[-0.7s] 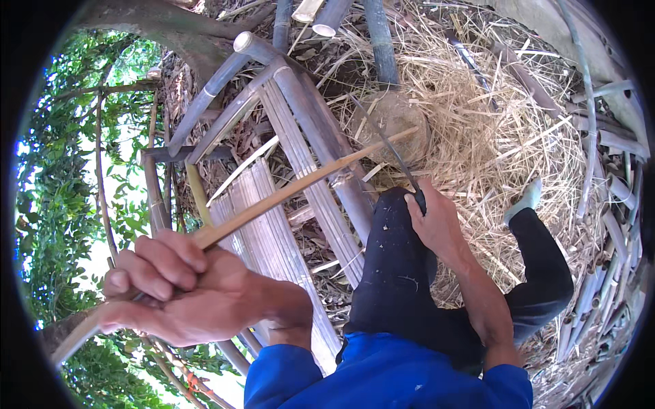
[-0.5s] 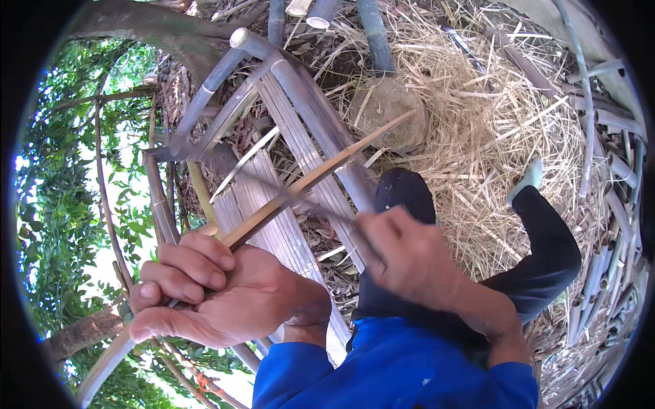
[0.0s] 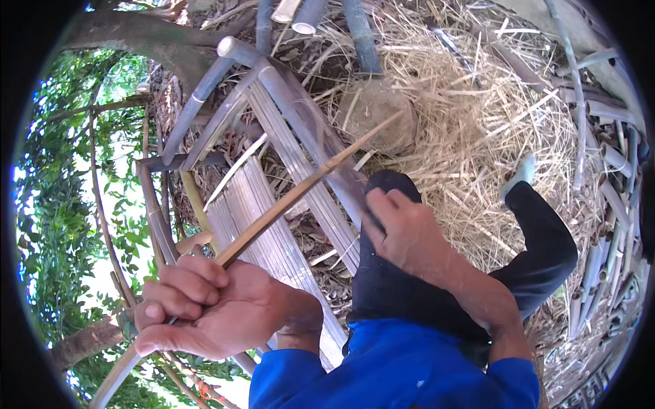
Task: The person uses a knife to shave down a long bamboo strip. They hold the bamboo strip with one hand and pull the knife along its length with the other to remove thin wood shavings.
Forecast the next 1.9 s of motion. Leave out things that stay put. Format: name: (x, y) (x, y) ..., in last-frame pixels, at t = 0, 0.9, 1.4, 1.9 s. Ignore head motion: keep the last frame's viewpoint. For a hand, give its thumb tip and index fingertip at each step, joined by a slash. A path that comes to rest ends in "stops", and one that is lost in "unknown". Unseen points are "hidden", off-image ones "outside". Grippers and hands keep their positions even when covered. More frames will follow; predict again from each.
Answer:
long bamboo strip: (265, 220) (309, 134) (264, 159) (264, 225)
long knife with black handle: (338, 176) (425, 112) (411, 126) (252, 240)
left hand: (137, 353)/(163, 309) (133, 213)/(170, 203) (104, 280)/(119, 241) (163, 388)/(152, 330)
right hand: (364, 216)/(369, 203) (423, 128)/(426, 122) (422, 155)/(426, 148) (356, 257)/(351, 238)

